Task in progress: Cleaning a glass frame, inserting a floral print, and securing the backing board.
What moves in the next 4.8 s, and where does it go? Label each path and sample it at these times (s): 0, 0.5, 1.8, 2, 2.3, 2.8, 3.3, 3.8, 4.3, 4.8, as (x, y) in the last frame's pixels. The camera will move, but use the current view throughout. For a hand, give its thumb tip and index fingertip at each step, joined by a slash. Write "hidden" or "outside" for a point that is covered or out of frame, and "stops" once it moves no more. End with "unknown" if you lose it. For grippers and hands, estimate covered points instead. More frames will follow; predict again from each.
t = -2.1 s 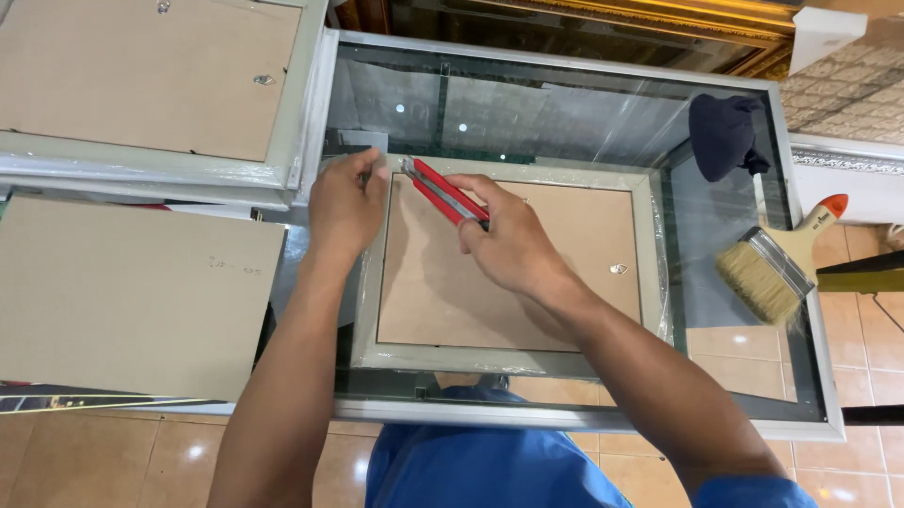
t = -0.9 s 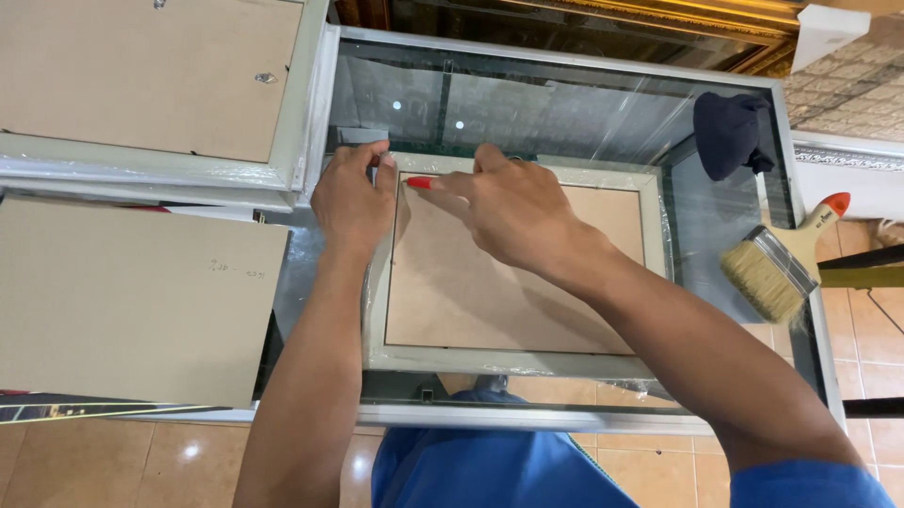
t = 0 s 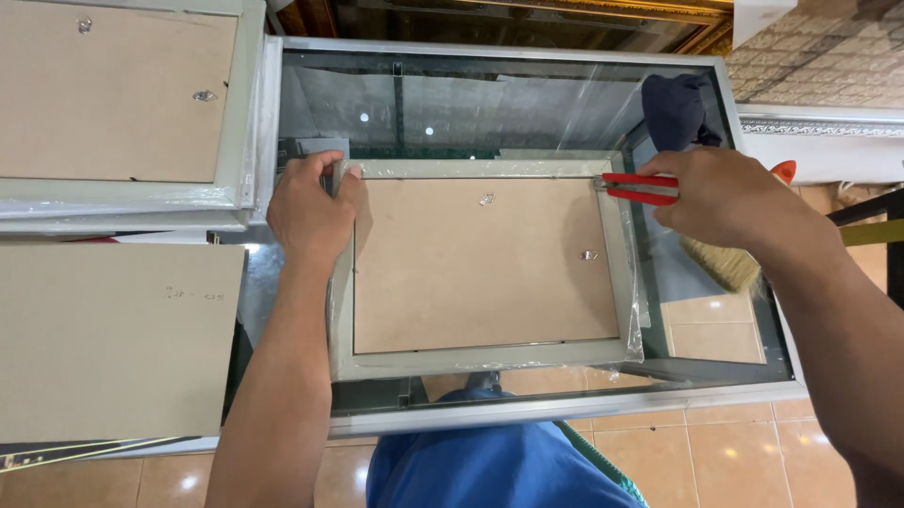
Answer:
red utility knife: (657, 189) (641, 203) (422, 290) (419, 345) (543, 309) (602, 245) (413, 226) (424, 196) (503, 172) (665, 186)
right hand: (674, 213)/(647, 182) (654, 199)/(632, 184) (420, 303)/(397, 290) (438, 348)/(404, 339) (583, 297)/(531, 314) (623, 254)/(593, 236) (420, 240)/(400, 221) (446, 205)/(418, 196) (521, 178)/(493, 175) (690, 188)/(663, 178)

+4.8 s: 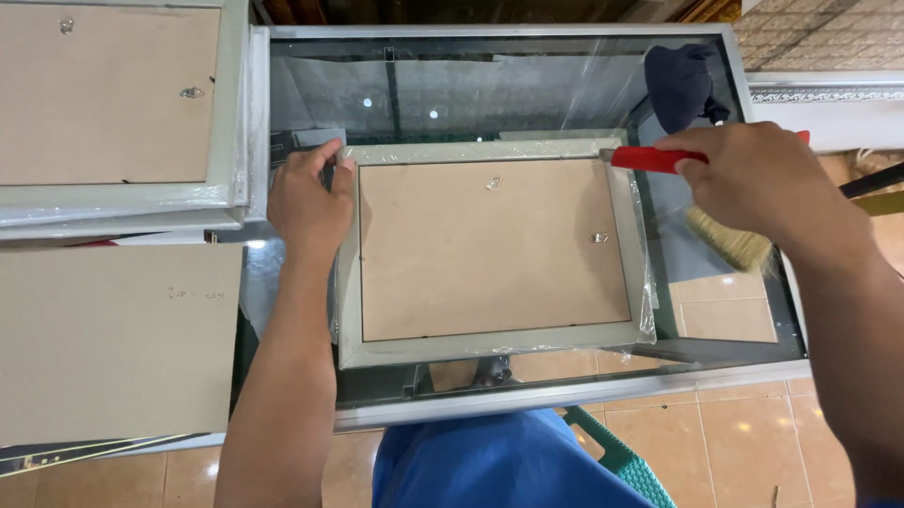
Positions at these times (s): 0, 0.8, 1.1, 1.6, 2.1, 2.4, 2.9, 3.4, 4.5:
red utility knife: (670, 161) (511, 253) (350, 227) (393, 348) (701, 295) (529, 243) (298, 319) (302, 327) (302, 327)
left hand: (345, 167)/(337, 147) (349, 168)/(338, 148) (348, 167)/(337, 149) (348, 165)/(337, 145) (339, 162)/(329, 141) (411, 218)/(410, 206) (294, 310)/(288, 293) (400, 175)/(401, 170) (354, 238)/(352, 246)
right hand: (695, 161)/(667, 152) (538, 262)/(516, 226) (406, 217)/(392, 187) (465, 320)/(434, 318) (752, 290)/(701, 287) (562, 280)/(561, 228) (549, 257)/(546, 240) (556, 164)/(560, 159) (616, 228)/(626, 233)

